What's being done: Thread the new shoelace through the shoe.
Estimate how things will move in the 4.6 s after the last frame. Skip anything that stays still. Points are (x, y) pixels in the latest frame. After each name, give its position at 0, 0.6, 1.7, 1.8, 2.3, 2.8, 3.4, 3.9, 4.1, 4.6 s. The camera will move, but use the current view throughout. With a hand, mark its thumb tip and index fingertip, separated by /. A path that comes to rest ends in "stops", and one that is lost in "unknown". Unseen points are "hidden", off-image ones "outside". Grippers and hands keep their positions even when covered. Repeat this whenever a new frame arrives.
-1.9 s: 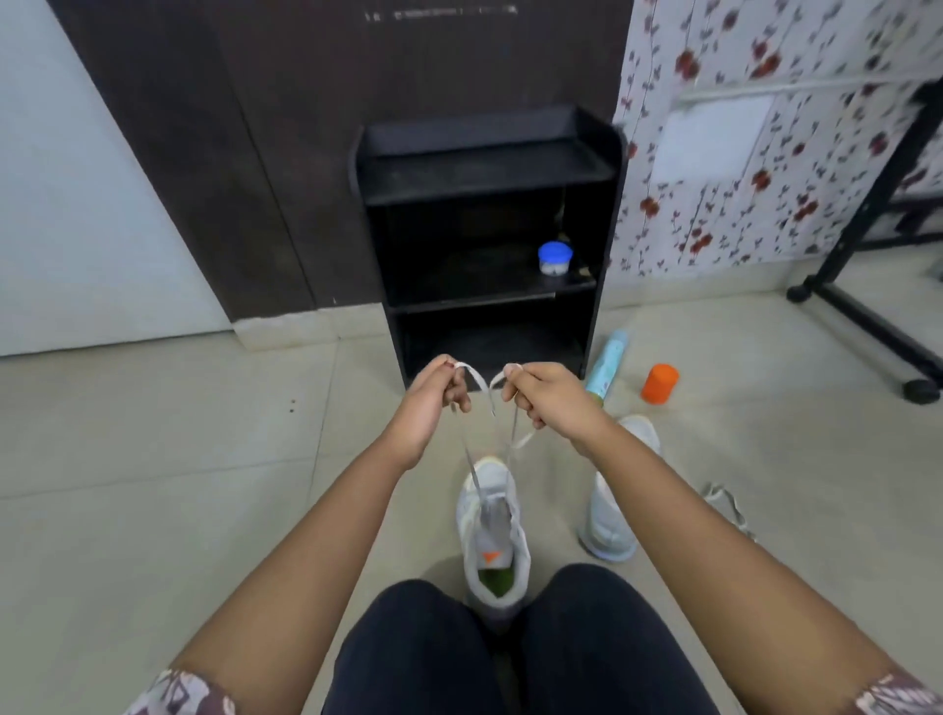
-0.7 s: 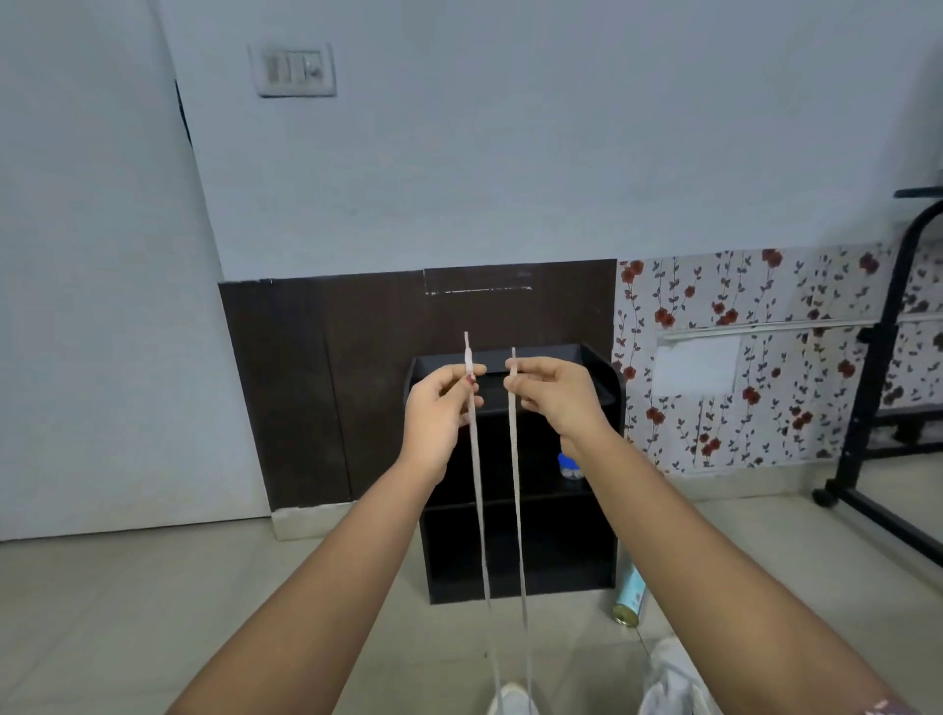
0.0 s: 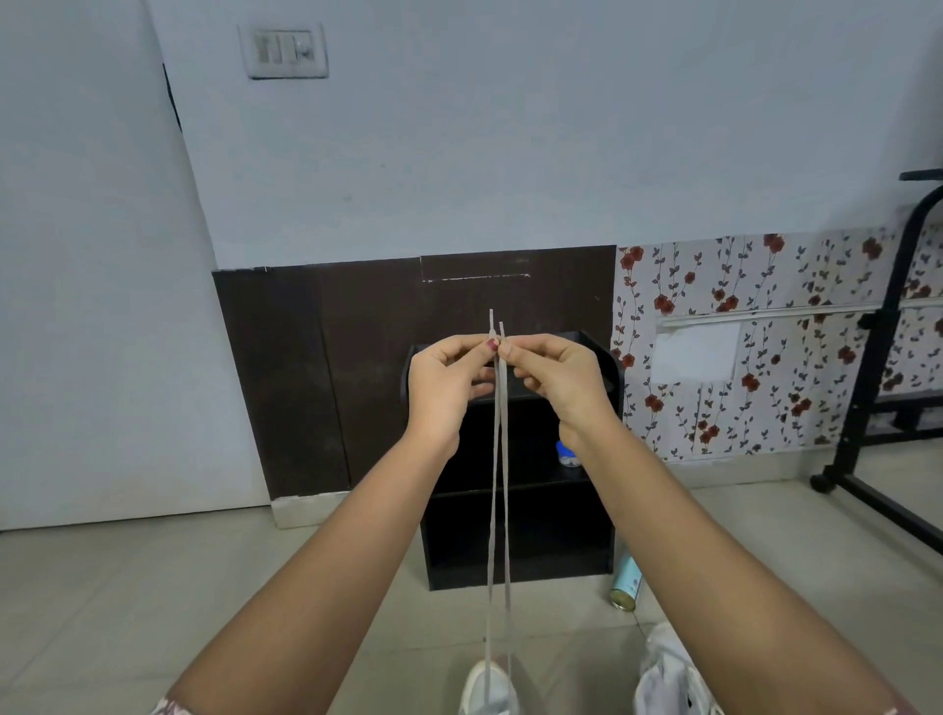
white shoelace: (497, 501) (482, 497) outside outside outside outside outside outside outside outside
light grey sneaker: (488, 691) (488, 691) (488, 691) (488, 691) (489, 688) (488, 687) (490, 689) (493, 695) (498, 714) (498, 714)
left hand: (492, 344)/(500, 341) (474, 349)/(479, 347) outside outside outside/(471, 713) outside outside/(483, 697) outside/(479, 698) outside/(466, 697) outside
right hand: (500, 346)/(499, 342) (482, 366)/(475, 362) (505, 706)/(501, 695) (517, 705)/(515, 706) (492, 705)/(483, 708) (495, 702)/(496, 713) outside outside outside/(581, 710) outside

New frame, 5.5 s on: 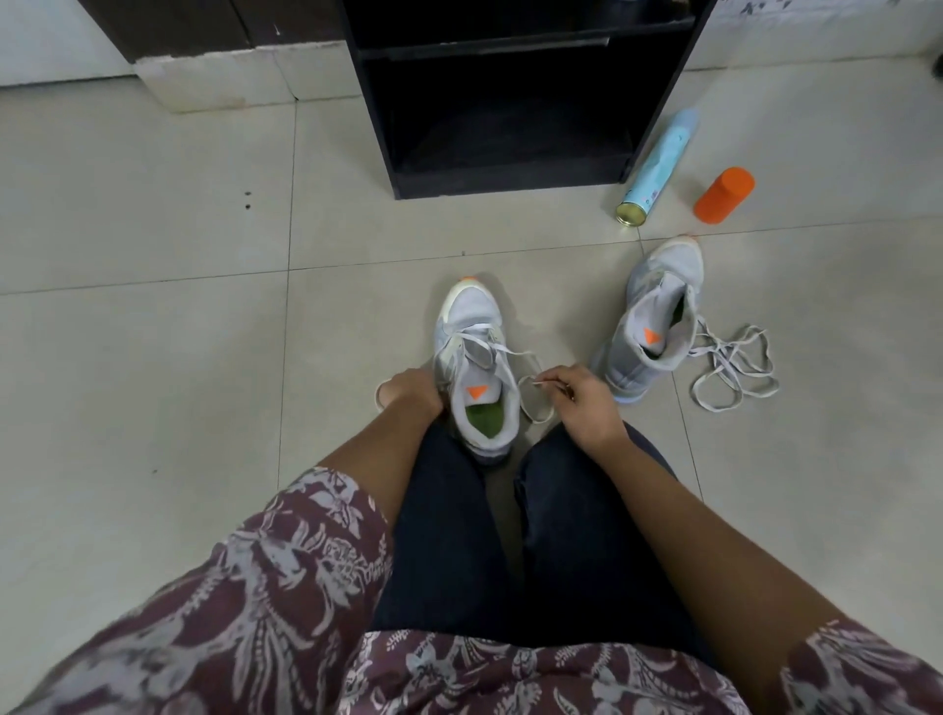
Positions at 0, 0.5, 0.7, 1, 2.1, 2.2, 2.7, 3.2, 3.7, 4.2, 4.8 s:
white shoelace: (486, 346) (490, 343) (494, 347) (450, 286) outside outside (489, 281) (478, 365) (477, 357) (500, 346) (495, 336)
light grey sneaker: (477, 372) (477, 372) (477, 372) (477, 372) (477, 372) (477, 372) (477, 372) (477, 372) (477, 372) (491, 340) (494, 334)
left hand: (437, 397)/(430, 384) (439, 373)/(442, 366) (441, 353)/(440, 354) (439, 146)/(444, 147) unknown
right hand: (546, 387)/(534, 382) (539, 386)/(528, 382) (552, 370)/(543, 364) (541, 157)/(543, 155) unknown

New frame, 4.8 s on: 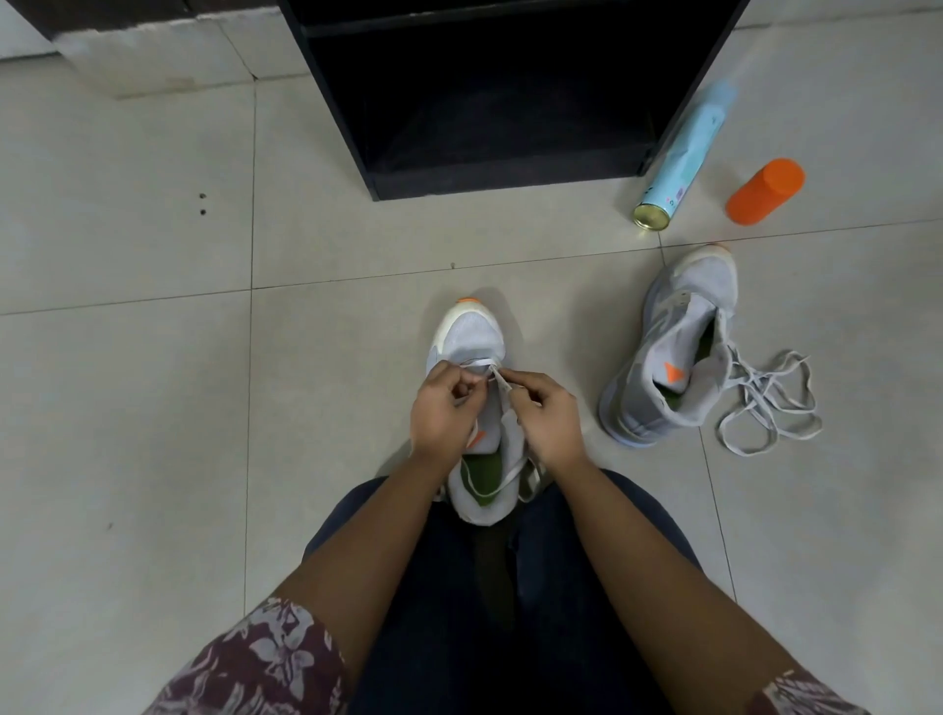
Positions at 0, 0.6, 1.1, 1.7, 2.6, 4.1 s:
white shoelace: (488, 376) (507, 374) (486, 384) (496, 379) (501, 369) (481, 375)
light grey sneaker: (479, 414) (484, 418) (475, 447) (471, 449) (465, 430) (470, 421)
left hand: (480, 385)/(477, 389) (465, 398)/(455, 363) (471, 416)/(426, 361) (457, 410)/(449, 410) (448, 392)/(440, 394) (455, 388)/(445, 391)
right hand: (514, 388)/(500, 371) (593, 338)/(599, 336) (521, 364)/(514, 368) (605, 343)/(609, 324) (586, 348)/(586, 349) (512, 386)/(517, 390)

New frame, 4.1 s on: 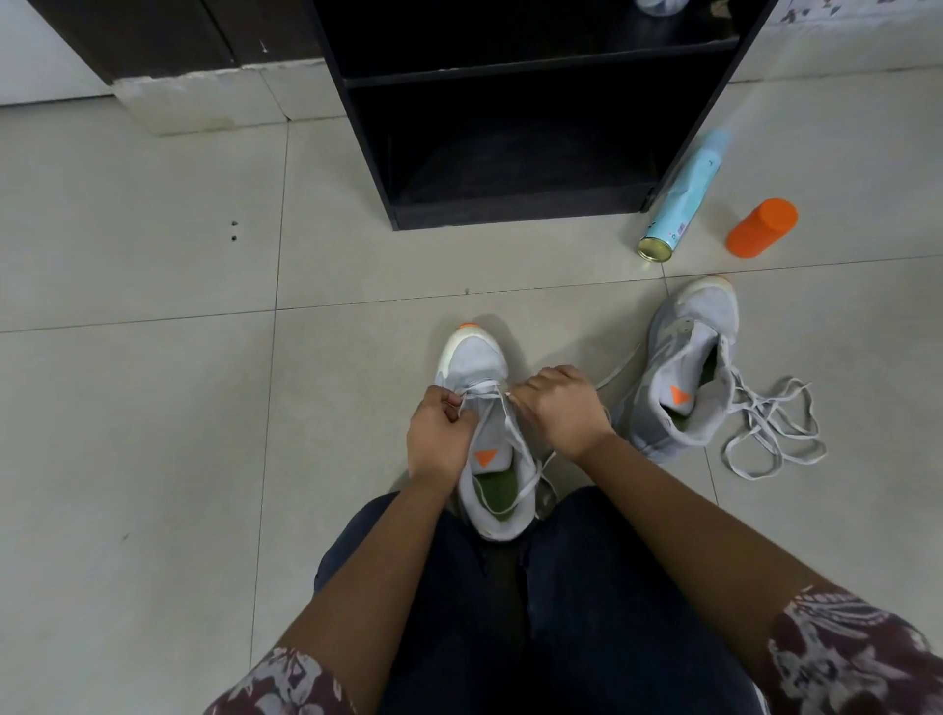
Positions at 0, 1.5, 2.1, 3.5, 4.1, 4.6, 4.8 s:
white shoelace: (494, 394) (497, 399) (534, 427) (546, 547) (581, 555) (560, 582) (555, 557)
left hand: (468, 406)/(459, 408) (472, 419)/(465, 403) (478, 463)/(490, 446) (493, 573)/(528, 509) (553, 560)/(580, 571) (515, 564)/(525, 580) (527, 563)/(537, 600)
right hand: (523, 405)/(528, 409) (513, 399)/(512, 404) (547, 471)/(541, 455) (547, 579)/(530, 538) (704, 502)/(647, 502) (598, 577)/(550, 591) (544, 552)/(503, 534)

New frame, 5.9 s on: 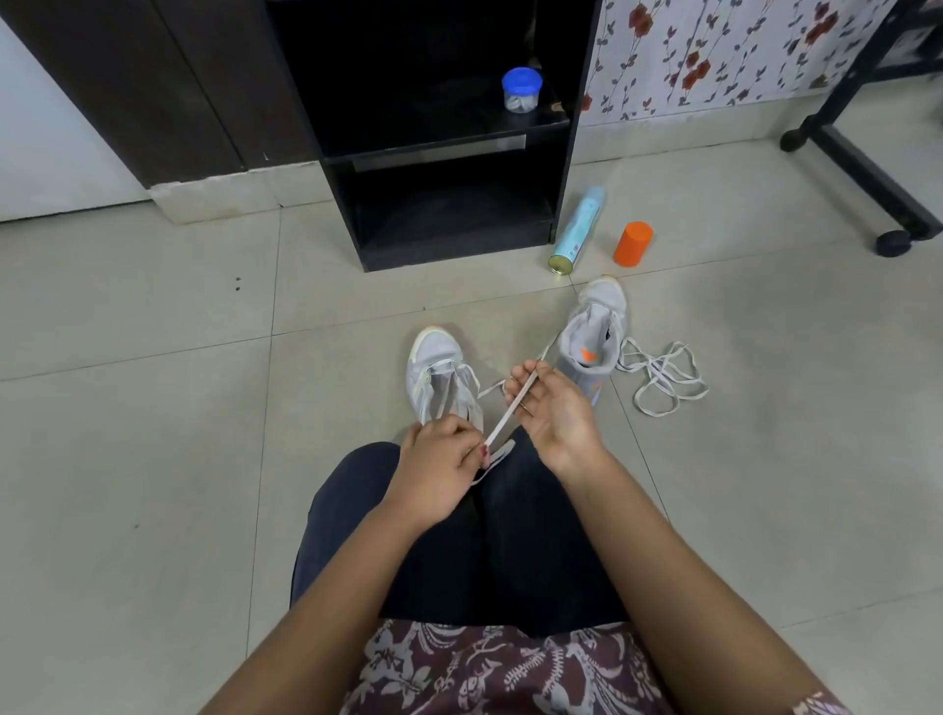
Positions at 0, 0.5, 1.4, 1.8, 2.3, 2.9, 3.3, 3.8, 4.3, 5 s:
white shoelace: (508, 413) (482, 434) (435, 424) (434, 415) (429, 379) (436, 382) (447, 390) (444, 377) (446, 374) (433, 374)
light grey sneaker: (445, 394) (448, 401) (448, 413) (447, 410) (452, 403) stops
left hand: (479, 441)/(487, 460) (446, 390)/(421, 380) (415, 399)/(427, 384) (421, 384)/(432, 389) (352, 385)/(359, 380) (375, 379)/(377, 366) (423, 380)/(430, 379) (419, 379)/(427, 379) (425, 374)/(432, 373) (368, 370)/(368, 358)
right hand: (535, 365)/(523, 367) (482, 396)/(474, 378) (439, 371)/(438, 380) (433, 372)/(433, 379) (478, 389)/(484, 392) (476, 389)/(487, 396) (485, 416)/(493, 396) (468, 385)/(480, 371) (480, 387)/(486, 384) (485, 388)/(487, 384)

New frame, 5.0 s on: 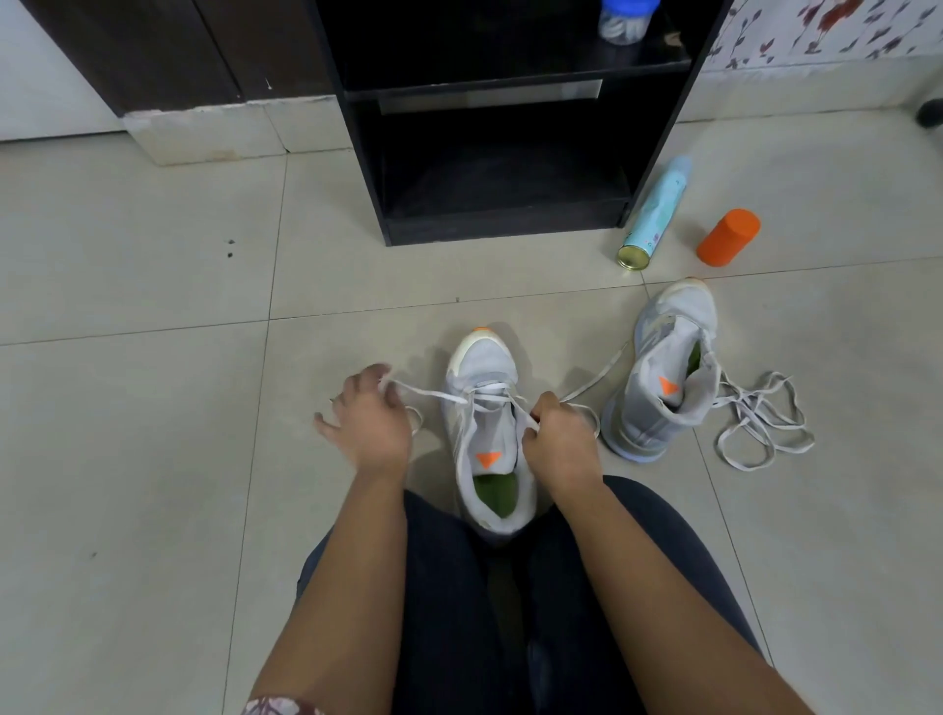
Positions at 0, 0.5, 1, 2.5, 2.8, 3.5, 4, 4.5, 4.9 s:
white shoelace: (469, 397) (482, 393) (468, 394) (466, 390) (495, 394) (500, 392) (499, 398) (503, 400) (507, 397)
left hand: (387, 386)/(387, 369) (430, 384)/(423, 375) (441, 404)/(448, 401) (359, 398)/(364, 388) (477, 390)/(490, 389) (492, 396)/(502, 383) (487, 398)/(489, 395) (496, 398)/(496, 406) (499, 395)/(499, 401)
right hand: (537, 424)/(539, 418) (523, 418)/(536, 415) (536, 398)/(535, 404) (556, 386)/(558, 401) (509, 391)/(516, 411) (512, 398)/(509, 381) (512, 422)/(512, 402) (526, 418)/(512, 401) (518, 397)/(511, 408)

